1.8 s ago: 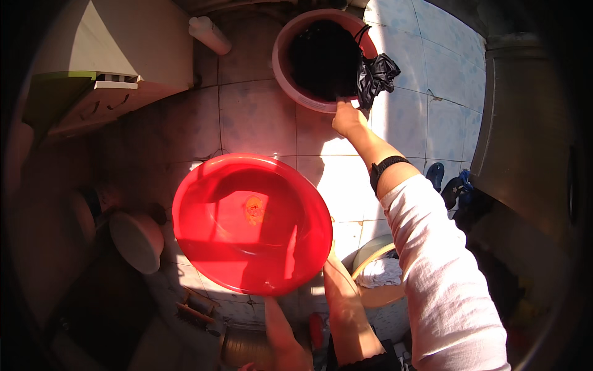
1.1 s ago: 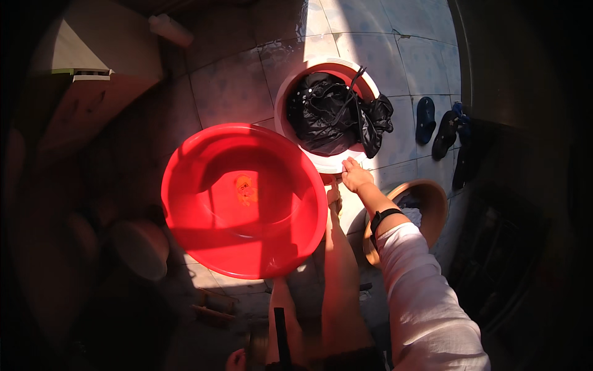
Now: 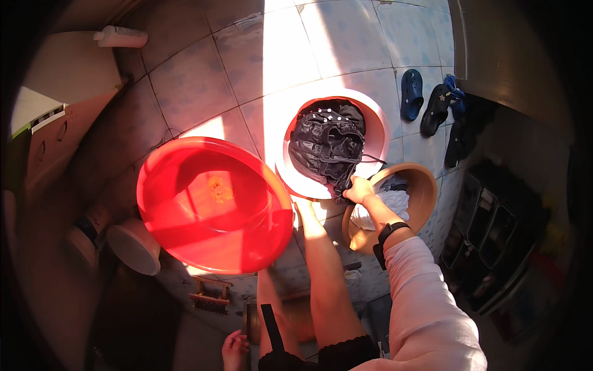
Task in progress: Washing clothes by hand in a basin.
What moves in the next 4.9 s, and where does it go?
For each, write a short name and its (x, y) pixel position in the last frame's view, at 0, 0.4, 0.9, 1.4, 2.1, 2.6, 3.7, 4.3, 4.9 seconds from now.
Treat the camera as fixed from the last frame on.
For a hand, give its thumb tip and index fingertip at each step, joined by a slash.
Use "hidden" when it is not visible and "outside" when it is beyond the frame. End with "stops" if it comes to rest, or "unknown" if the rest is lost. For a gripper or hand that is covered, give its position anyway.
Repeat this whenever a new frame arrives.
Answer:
bundle of black clothes: (330, 144) (350, 186) (318, 143) stops
left hand: (239, 334)/(240, 328) (231, 343)/(232, 335) (217, 345)/(216, 338) (208, 354)/(207, 349) (222, 358)/(221, 354) (179, 345)/(177, 342) (152, 335)/(152, 331) (91, 245)/(88, 242) (101, 260)/(103, 259)
right hand: (349, 192)/(353, 183) (404, 231)/(395, 198) (358, 266)/(360, 248) (322, 330)/(320, 318) (316, 327)/(312, 315) (221, 345)/(218, 334) (126, 289)/(127, 280) (175, 297)/(177, 292) (95, 257)/(100, 243)

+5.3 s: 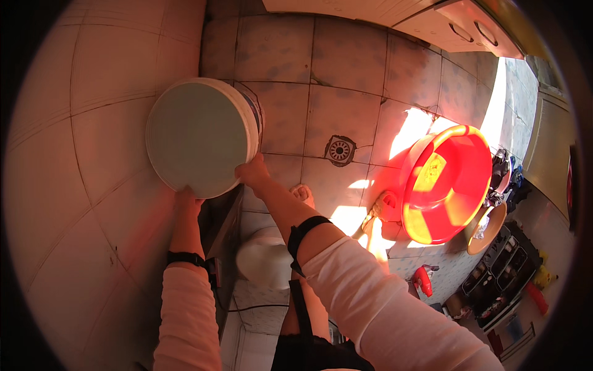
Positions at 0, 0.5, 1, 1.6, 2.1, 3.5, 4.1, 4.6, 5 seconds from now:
white bucket with teal label: (204, 137) (234, 146) (315, 167) (351, 189) (390, 195) (398, 196) (401, 208) (399, 203) (397, 198)
left hand: (194, 179)/(190, 175) (225, 198)/(223, 194) (254, 164)/(249, 151) (300, 191)/(295, 184) (364, 227)/(352, 214) (385, 229)/(373, 217) (408, 243)/(391, 239) (407, 240)/(387, 232) (376, 223)/(368, 210)
right hand: (242, 168)/(255, 156) (278, 170)/(288, 158) (359, 194)/(360, 180) (376, 229)/(380, 222) (399, 221)/(397, 218) (405, 230)/(408, 216) (401, 233)/(397, 226) (403, 236)/(398, 230) (413, 239)/(412, 230)

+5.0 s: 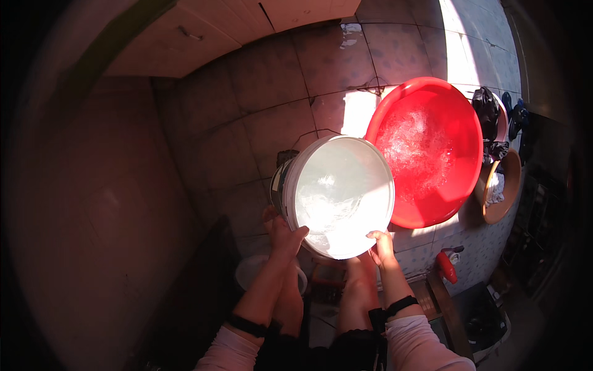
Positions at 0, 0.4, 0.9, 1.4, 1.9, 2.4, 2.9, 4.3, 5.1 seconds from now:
white bucket with teal label: (335, 196) (315, 172) (208, 162) (202, 184) stops
left hand: (309, 226)/(300, 216) (272, 205)/(272, 202) (193, 203)/(193, 193) (187, 224)/(195, 225) (250, 240)/(247, 234) (340, 231)/(336, 222) (316, 239)/(312, 231) (314, 224)/(313, 216) (311, 226)/(312, 217)
right hand: (376, 233)/(376, 224) (359, 209)/(359, 202) (239, 176)/(246, 153) (219, 193)/(229, 172) (360, 195)/(360, 190) (331, 175)/(332, 173) (306, 158)/(307, 157) (311, 170)/(310, 167) (308, 161)/(310, 161)

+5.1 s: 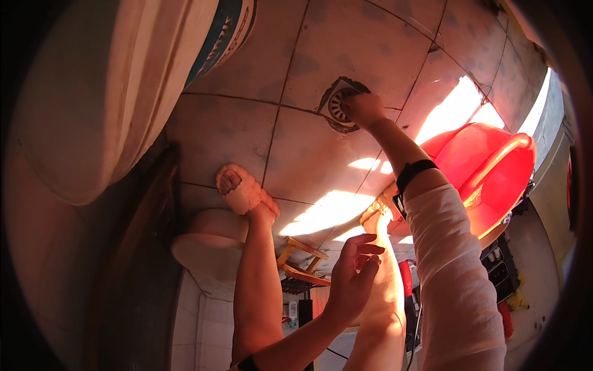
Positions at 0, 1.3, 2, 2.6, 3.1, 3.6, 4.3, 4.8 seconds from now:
left hand: (374, 259)/(375, 237) (370, 254)/(373, 232) (369, 251)/(371, 230) (366, 250)/(367, 231) (336, 245)/(331, 228) (269, 245)/(266, 226) (300, 246)/(295, 231) (298, 247)/(296, 233)
right hand: (348, 106)/(348, 107) (344, 112)/(349, 111) (347, 110)/(342, 111) (362, 127)/(359, 111) (294, 157)/(283, 144) (283, 150)/(270, 133) (349, 127)/(349, 124) (297, 158)/(289, 145)

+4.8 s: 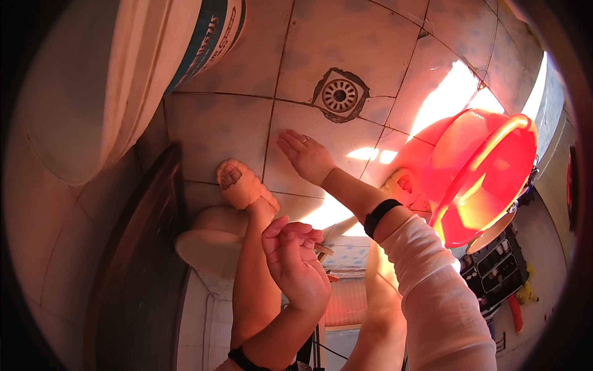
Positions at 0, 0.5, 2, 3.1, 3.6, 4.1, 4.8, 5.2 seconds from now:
left hand: (289, 231)/(286, 217) (287, 235)/(280, 220) (296, 230)/(296, 217) (305, 232)/(303, 218) (305, 229)/(302, 216) (312, 229)/(308, 214) (320, 233)/(318, 222) (361, 295)/(365, 284)
right hand: (293, 151)/(284, 138) (330, 146)/(315, 134) (368, 150)/(367, 131) (360, 116)/(359, 115) (338, 104)/(338, 102) (376, 136)/(378, 137) (352, 197)/(358, 194) (401, 214)/(399, 207)

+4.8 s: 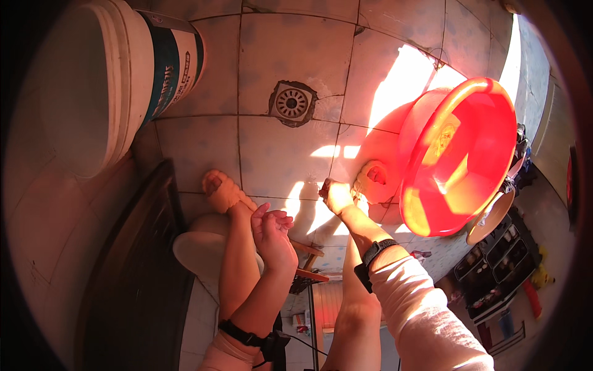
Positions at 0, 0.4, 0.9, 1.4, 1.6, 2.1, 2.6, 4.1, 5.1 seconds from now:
left hand: (272, 216)/(270, 207) (301, 264)/(304, 253) (186, 334)/(182, 326) outside/(223, 366) (235, 368)/(233, 360) (95, 295)/(96, 255) (133, 42)/(167, 42) unknown
right hand: (320, 192)/(326, 189) (353, 198)/(352, 192) (520, 252)/(525, 241) unknown

